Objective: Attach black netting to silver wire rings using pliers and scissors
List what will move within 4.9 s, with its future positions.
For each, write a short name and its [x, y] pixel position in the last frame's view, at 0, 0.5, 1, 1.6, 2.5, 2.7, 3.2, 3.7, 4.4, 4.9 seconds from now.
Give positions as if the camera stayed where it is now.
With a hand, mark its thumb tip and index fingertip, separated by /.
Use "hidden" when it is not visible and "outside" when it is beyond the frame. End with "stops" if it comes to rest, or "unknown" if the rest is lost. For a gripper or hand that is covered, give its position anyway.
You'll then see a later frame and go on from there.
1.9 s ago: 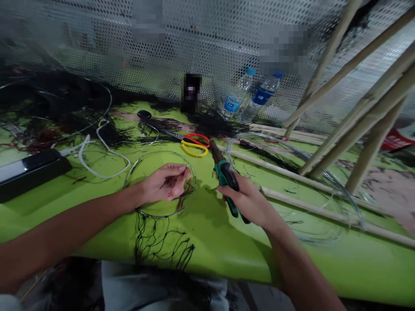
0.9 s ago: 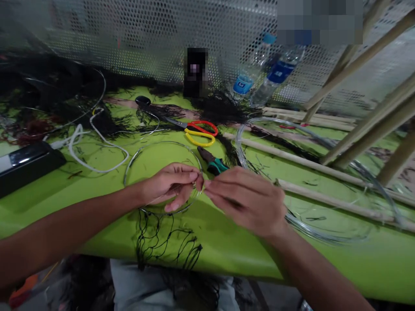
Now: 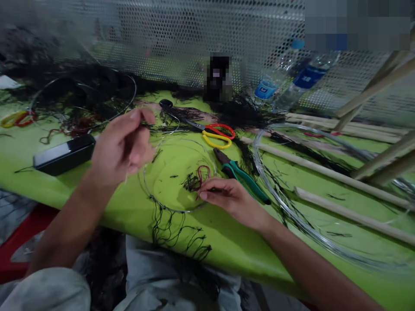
small silver wire ring: [178, 175] [181, 171] [181, 174] [180, 176] [192, 163] [194, 162] [190, 163] stops
piece of black netting: [177, 232] [175, 231] [176, 232] [177, 236] [196, 218] [194, 216] [191, 211] [192, 213] [187, 216] [181, 218]
left hand: [149, 115]/[157, 125] [146, 150]/[147, 151] unknown
right hand: [198, 194]/[197, 197] [196, 198]/[197, 199] [198, 198]/[198, 201] [199, 195]/[199, 198] [215, 233]/[214, 233] [207, 207]/[206, 209] [207, 200]/[207, 205] [210, 197]/[207, 198] [215, 217]/[205, 215] [226, 215]/[209, 211]

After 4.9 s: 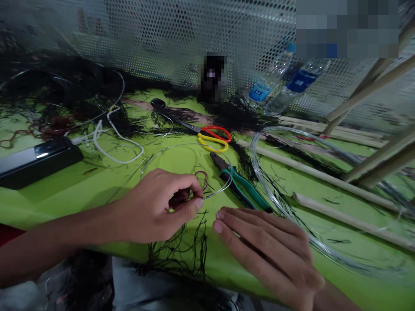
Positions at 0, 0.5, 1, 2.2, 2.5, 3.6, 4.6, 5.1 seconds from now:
piece of black netting: [180, 247] [179, 248] [180, 251] [180, 249] [178, 245] [185, 243] [189, 244] [189, 249]
left hand: [200, 200]/[196, 204] [201, 195]/[194, 203] [202, 204]/[196, 211] [210, 215]/[210, 217] [207, 210]/[208, 215] [202, 204]/[205, 207] [205, 203]/[203, 213] [204, 205]/[206, 210]
right hand: [231, 237]/[212, 234] [202, 240]/[200, 241] [217, 230]/[210, 229] [218, 222]/[210, 223] [209, 215]/[208, 218] [207, 209]/[210, 200] [203, 201]/[207, 195] [216, 214]/[211, 213]

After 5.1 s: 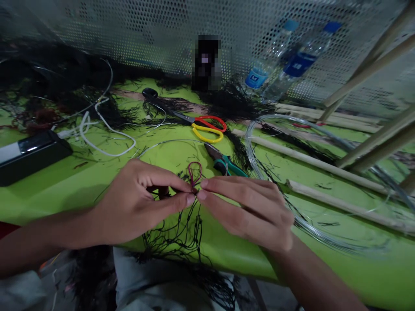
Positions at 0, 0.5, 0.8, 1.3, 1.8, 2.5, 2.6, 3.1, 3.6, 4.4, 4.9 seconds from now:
small silver wire ring: [178, 168] [177, 168] [178, 168] [179, 167] [183, 165] [185, 167] [185, 167] [183, 165] [187, 165] stops
left hand: [194, 193]/[196, 198] [189, 193]/[188, 203] [190, 193]/[191, 200] [191, 191]/[197, 194] [193, 185]/[194, 190] [191, 186]/[189, 195] [190, 187]/[188, 195] [193, 185]/[191, 190] [198, 187]/[197, 184] [199, 189]/[194, 187] [199, 196]/[192, 191]
right hand: [206, 202]/[200, 201] [205, 201]/[193, 192] [199, 193]/[195, 185] [194, 189]/[192, 195] [185, 198]/[195, 186] [193, 196]/[195, 188] [193, 198]/[194, 190] [192, 193]/[204, 193] [199, 190]/[201, 192] [196, 193]/[209, 192] [184, 217]/[205, 184]

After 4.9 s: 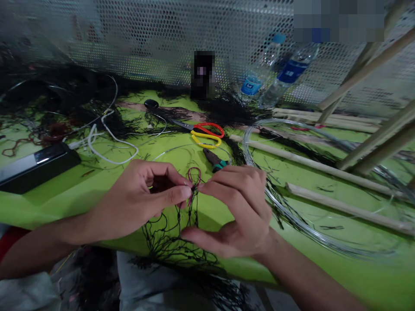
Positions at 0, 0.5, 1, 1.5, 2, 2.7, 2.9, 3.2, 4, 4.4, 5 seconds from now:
piece of black netting: [174, 240] [178, 239] [189, 243] [183, 241] [181, 241] [181, 234] [181, 233] [180, 231] stops
left hand: [195, 200]/[188, 195] [194, 190]/[189, 195] [196, 188]/[188, 197] [196, 195]/[195, 193] [195, 199]/[191, 198] [193, 193]/[191, 193] [192, 194]/[191, 195] [193, 190]/[191, 193] [189, 184]/[190, 188] [191, 187]/[191, 185] [187, 187]/[192, 188]
right hand: [181, 219]/[199, 188] [207, 195]/[202, 198] [208, 187]/[208, 193] [197, 199]/[200, 195] [196, 203]/[198, 198] [198, 189]/[199, 195] [197, 188]/[198, 193] [198, 189]/[197, 190] [202, 194]/[195, 191] [202, 192]/[196, 188] [202, 195]/[194, 192]

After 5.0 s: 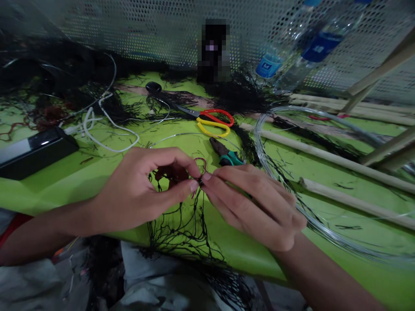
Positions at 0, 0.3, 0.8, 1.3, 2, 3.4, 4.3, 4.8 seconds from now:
left hand: [193, 180]/[198, 181] [197, 180]/[197, 184] [201, 179]/[198, 182] [197, 176]/[197, 175] [190, 181]/[191, 180] [198, 190]/[189, 199] unknown
right hand: [209, 189]/[201, 186] [206, 186]/[202, 180] [207, 178]/[201, 181] [206, 180]/[198, 180] [207, 183]/[198, 183] [198, 185]/[195, 188] [203, 187]/[197, 193] [205, 185]/[199, 195]

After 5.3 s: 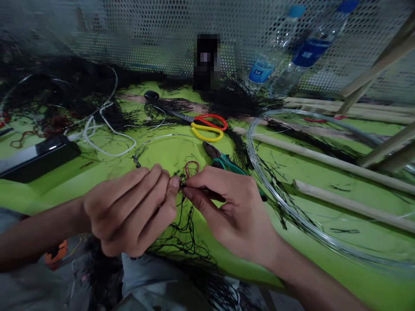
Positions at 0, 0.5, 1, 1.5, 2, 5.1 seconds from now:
green-handled pliers: [227, 165] [227, 165] [227, 165] [227, 165] [229, 171] [223, 237]
small silver wire ring: [177, 162] [178, 161] [179, 162] [181, 163] [184, 164] [166, 120]
piece of black netting: [180, 233] [165, 226] [165, 225] [165, 231] [166, 237] [153, 213]
left hand: [171, 187]/[177, 200] [175, 177]/[182, 180] [177, 177]/[182, 185] [183, 179]/[178, 190] [185, 194]/[171, 210] [171, 141]/[171, 147]
right hand: [189, 188]/[185, 199] [192, 188]/[188, 195] [189, 189]/[184, 196] [186, 187]/[184, 192] [230, 180]/[246, 176] [222, 303]/[221, 219]

